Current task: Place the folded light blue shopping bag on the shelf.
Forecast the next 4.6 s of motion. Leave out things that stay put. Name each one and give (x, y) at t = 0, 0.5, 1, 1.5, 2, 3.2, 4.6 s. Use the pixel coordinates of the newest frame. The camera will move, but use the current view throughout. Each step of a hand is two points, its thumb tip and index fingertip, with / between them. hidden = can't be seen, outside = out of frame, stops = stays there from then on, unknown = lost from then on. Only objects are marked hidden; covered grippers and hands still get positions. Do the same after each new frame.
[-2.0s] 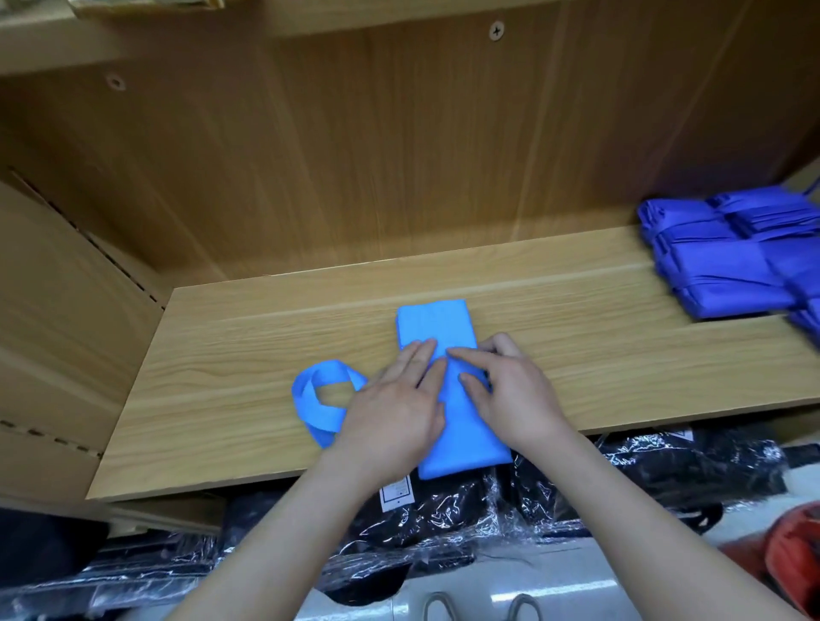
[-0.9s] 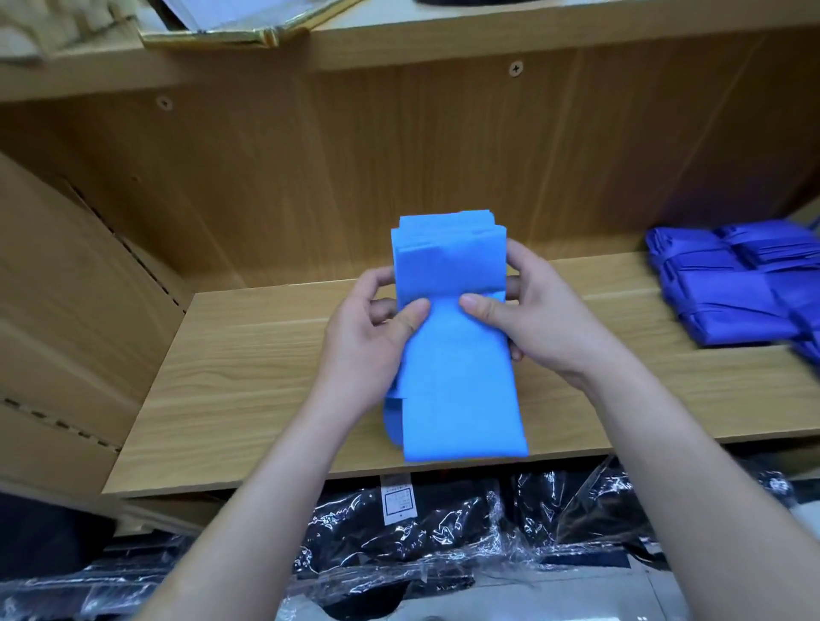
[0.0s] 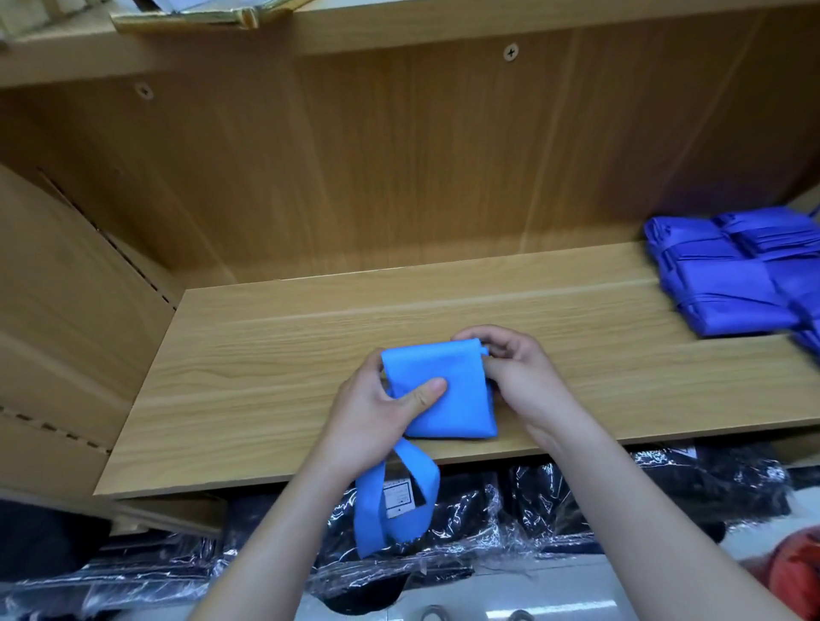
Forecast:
light blue shopping bag: (439, 389) (442, 380) (430, 395) (448, 397) (482, 381) (524, 380) (531, 460)
left hand: (449, 382)/(422, 366) (455, 391)/(412, 324) (434, 412)/(417, 376) (434, 420)/(436, 404) (385, 425)/(366, 422) (394, 452)/(377, 463) (429, 407)/(486, 325)
right hand: (466, 361)/(451, 345) (459, 333)/(458, 344) (432, 369)/(420, 346) (433, 413)/(461, 375) (453, 382)/(489, 356) (499, 377)/(525, 361) (453, 438)/(462, 452)

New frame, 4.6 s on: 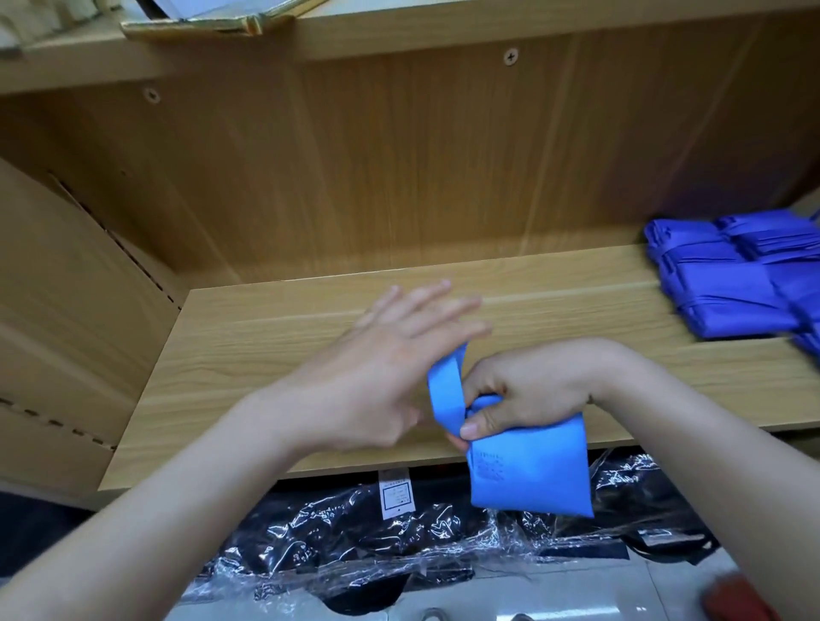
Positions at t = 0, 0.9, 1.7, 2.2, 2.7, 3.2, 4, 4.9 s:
light blue shopping bag: (528, 458) (486, 428) (519, 409) (491, 355) (487, 351) (472, 340) (468, 362) (508, 312)
left hand: (427, 405)/(484, 324) (425, 364)/(421, 302) (439, 401)/(437, 376) (439, 346)/(456, 344) (466, 363)/(443, 354) (429, 351)/(427, 355) (480, 344)/(441, 288) (492, 290)/(480, 297)
right hand: (451, 436)/(459, 450) (472, 430)/(434, 331) (499, 394)/(469, 354) (495, 324)/(468, 311) (490, 322)/(498, 308) (464, 334)/(498, 302) (480, 367)/(493, 304) (523, 313)/(537, 275)

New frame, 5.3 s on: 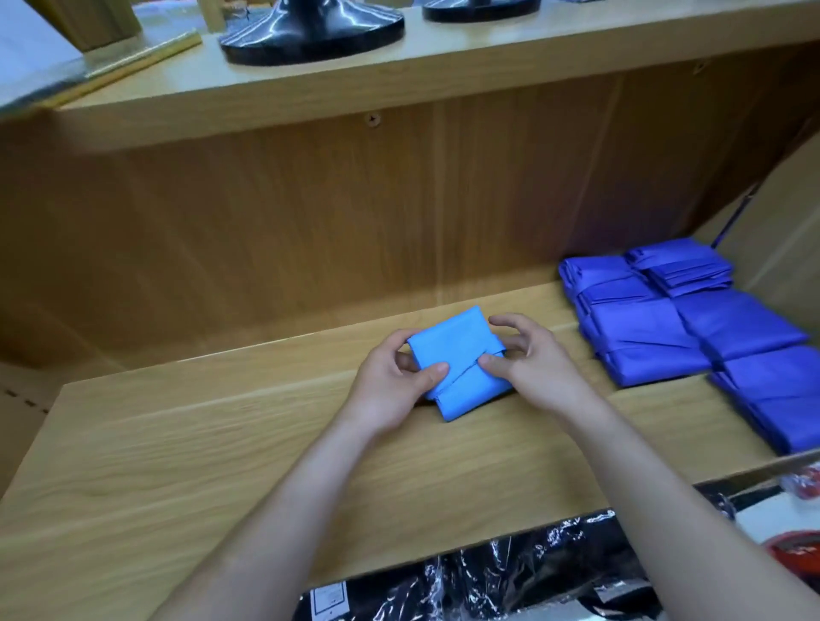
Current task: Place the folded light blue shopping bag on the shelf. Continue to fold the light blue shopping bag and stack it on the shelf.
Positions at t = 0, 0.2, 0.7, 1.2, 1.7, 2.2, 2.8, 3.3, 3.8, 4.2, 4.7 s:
light blue shopping bag: (459, 362) (459, 324) (478, 310) (476, 304) stops
left hand: (445, 365)/(435, 336) (445, 321)/(426, 304) (472, 332)/(457, 308) (446, 331)/(446, 327) (510, 531)/(542, 551) outside outside outside outside outside outside
right hand: (479, 358)/(483, 319) (482, 352)/(486, 303) (503, 337)/(507, 301) (550, 359)/(536, 332) outside outside outside outside outside outside outside

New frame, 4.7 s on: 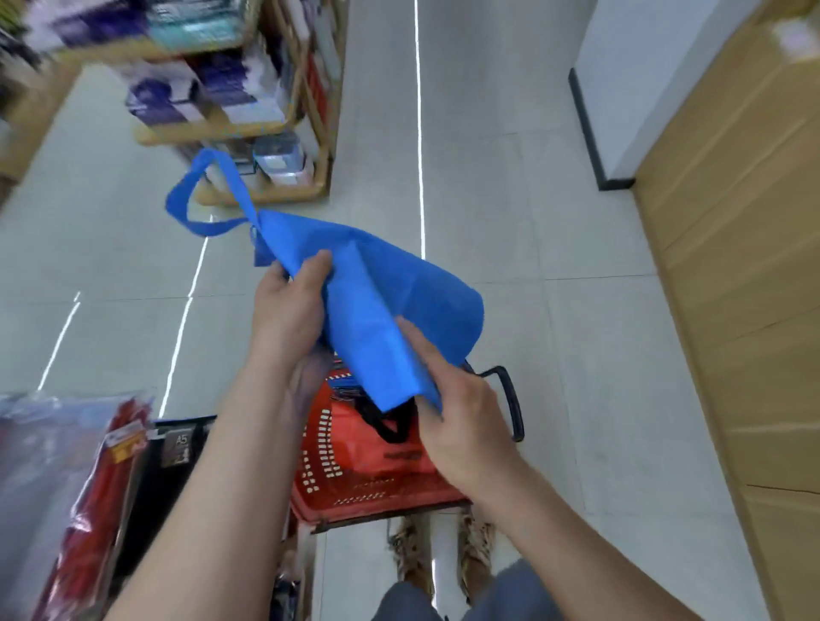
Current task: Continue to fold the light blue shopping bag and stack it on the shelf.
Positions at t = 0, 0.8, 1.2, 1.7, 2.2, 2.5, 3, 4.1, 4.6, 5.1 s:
light blue shopping bag: (378, 301) outside outside outside hidden hidden hidden hidden hidden hidden
left hand: (336, 255)/(334, 243) outside outside unknown
right hand: (408, 383)/(400, 309) outside/(274, 338) outside outside unknown

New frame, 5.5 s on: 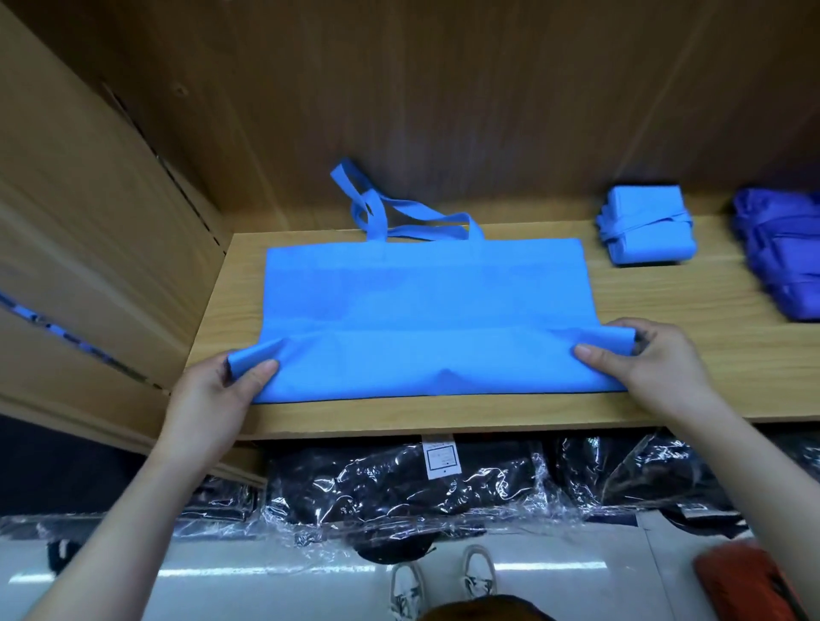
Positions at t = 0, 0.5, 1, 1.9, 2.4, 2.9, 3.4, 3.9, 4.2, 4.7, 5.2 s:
light blue shopping bag: (429, 320) (425, 326) (420, 327) (417, 345) (415, 364) (414, 370) (415, 366) (418, 370) (407, 333) (424, 357) (423, 357)
left hand: (272, 360)/(274, 368) (268, 345)/(248, 375) (308, 391)/(316, 346) (262, 349)/(262, 342) (258, 337)/(242, 361) (290, 373)/(307, 348) (281, 472)/(307, 393) (290, 430)/(293, 385) (381, 410)/(383, 365) (407, 393)/(379, 360) (418, 377)/(385, 289)
right hand: (574, 350)/(591, 351) (570, 316)/(607, 328) (532, 364)/(534, 334) (592, 325)/(587, 339) (588, 331)/(600, 349) (544, 348)/(526, 320) (445, 384)/(449, 323) (405, 409)/(389, 404) (427, 389)/(404, 394) (434, 361)/(471, 312) (440, 346)/(464, 289)

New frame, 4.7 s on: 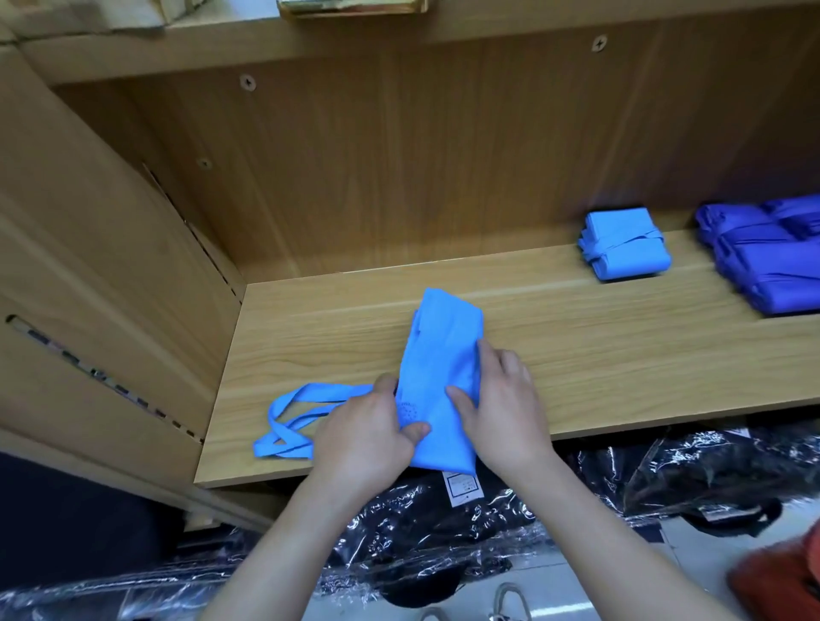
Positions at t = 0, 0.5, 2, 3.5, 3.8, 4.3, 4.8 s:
light blue shopping bag: (439, 380) (439, 380) (437, 367) (467, 389) (487, 377) (499, 325) (472, 342)
left hand: (428, 415)/(398, 387) (437, 398)/(399, 320) (429, 353)/(394, 333) (448, 365)/(459, 340) (455, 418)/(430, 327) (385, 392)/(344, 401) (332, 307)/(307, 298)
right hand: (450, 383)/(478, 334) (453, 368)/(470, 314) (436, 296)/(424, 309) (456, 369)/(457, 346) (463, 369)/(485, 345) (492, 330)/(499, 304) (468, 354)/(443, 306)

